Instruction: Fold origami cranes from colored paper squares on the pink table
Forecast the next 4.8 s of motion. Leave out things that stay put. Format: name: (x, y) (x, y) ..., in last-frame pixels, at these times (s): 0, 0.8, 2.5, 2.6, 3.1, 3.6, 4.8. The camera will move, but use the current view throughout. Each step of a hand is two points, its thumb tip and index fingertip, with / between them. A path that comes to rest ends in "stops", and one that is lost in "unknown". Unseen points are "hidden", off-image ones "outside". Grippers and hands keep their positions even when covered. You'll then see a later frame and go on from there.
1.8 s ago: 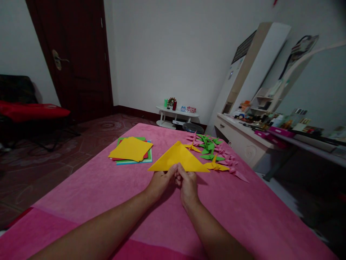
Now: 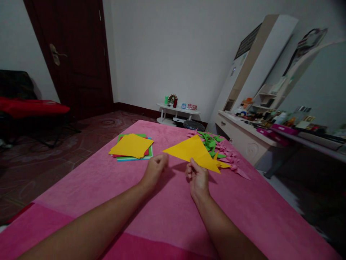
creased yellow origami sheet: (194, 152) (173, 154) (174, 157) (174, 158) (178, 166) (182, 161) (177, 157)
left hand: (169, 155)/(166, 167) (173, 158)/(170, 168) (174, 163)/(174, 161) (175, 164)/(175, 161) (166, 155)/(163, 168) (175, 160)/(177, 158) (173, 162)/(179, 161)
right hand: (191, 159)/(191, 167) (178, 164)/(175, 173) (184, 163)/(186, 153) (183, 164)/(186, 152) (181, 166)/(178, 163) (188, 162)/(184, 162) (184, 169)/(179, 162)

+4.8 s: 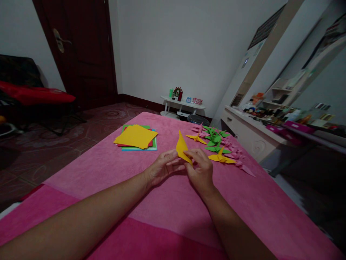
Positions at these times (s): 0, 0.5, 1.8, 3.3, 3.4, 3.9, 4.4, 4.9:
left hand: (178, 153)/(184, 153) (179, 153)/(186, 152) (178, 152)/(176, 156) (176, 152)/(172, 147) (175, 152)/(172, 147) (170, 145)/(168, 150) (167, 143)/(165, 152) (167, 142)/(166, 152)
right hand: (188, 161)/(183, 153) (188, 160)/(184, 153) (199, 150)/(196, 154) (197, 152)/(197, 160) stops

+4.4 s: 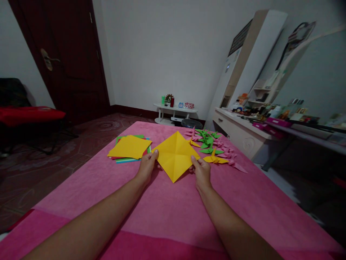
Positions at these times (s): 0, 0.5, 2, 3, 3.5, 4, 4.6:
creased yellow origami sheet: (175, 155) (175, 155) (176, 155) (175, 149) (184, 156) (187, 164) (181, 161)
left hand: (160, 151)/(159, 160) (160, 150)/(160, 159) (163, 153)/(161, 161) (165, 157)/(164, 154) (155, 148)/(164, 152) (166, 155)/(169, 156) (171, 164)/(170, 165)
right hand: (192, 156)/(193, 164) (192, 156)/(192, 164) (190, 157)/(191, 162) (183, 159)/(186, 151) (196, 156)/(194, 153) (201, 159)/(199, 157) (197, 155)/(196, 149)

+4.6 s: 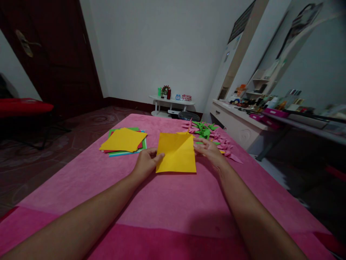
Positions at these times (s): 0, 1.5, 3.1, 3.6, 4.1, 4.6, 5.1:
creased yellow origami sheet: (177, 152) (179, 145) (172, 154) (170, 155) (160, 161) (160, 164) (166, 167)
left hand: (166, 156)/(165, 157) (167, 156)/(163, 147) (165, 157)/(165, 149) (168, 171)/(169, 170) (160, 190)/(164, 189) (152, 182)/(156, 183) (152, 178)/(154, 179)
right hand: (193, 146)/(193, 140) (188, 148)/(192, 138) (190, 158)/(191, 155) unknown

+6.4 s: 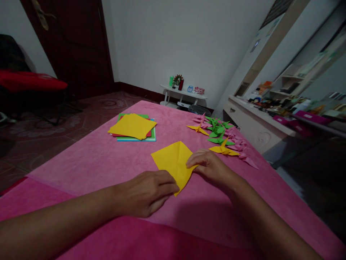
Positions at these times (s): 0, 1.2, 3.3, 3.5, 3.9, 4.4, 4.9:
creased yellow origami sheet: (176, 163) (178, 162) (184, 162) (185, 161) (186, 160) (186, 160) (190, 155)
left hand: (170, 198)/(183, 191) (183, 198)/(181, 198) (176, 188)/(179, 188) (175, 186)/(180, 188) (173, 179)/(175, 182) (168, 167)/(171, 165) (172, 173)/(180, 158)
right hand: (190, 168)/(188, 168) (205, 166)/(196, 165) (193, 179)/(190, 179) (191, 177)/(190, 179) (198, 175)/(194, 176) (204, 171)/(195, 175) (206, 168)/(199, 170)

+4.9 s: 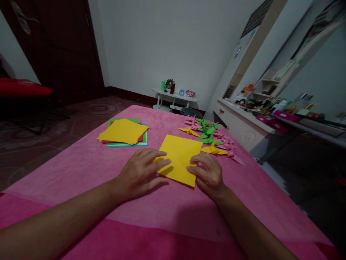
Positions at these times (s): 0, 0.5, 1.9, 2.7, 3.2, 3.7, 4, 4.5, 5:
creased yellow origami sheet: (179, 157) (175, 157) (164, 138) (166, 141) (173, 149) (166, 163) (174, 165) (166, 151) (161, 145)
left hand: (163, 176)/(169, 161) (163, 158)/(167, 163) (156, 148)/(160, 153) (157, 150)/(163, 152) (167, 174)/(169, 169) unknown
right hand: (194, 169)/(188, 171) (195, 163)/(191, 166) (175, 168)/(175, 172) (174, 165)/(174, 172) (180, 163)/(176, 161) (178, 175)/(171, 165) (174, 177)/(166, 173) (170, 169)/(171, 165) (167, 160)/(168, 163)

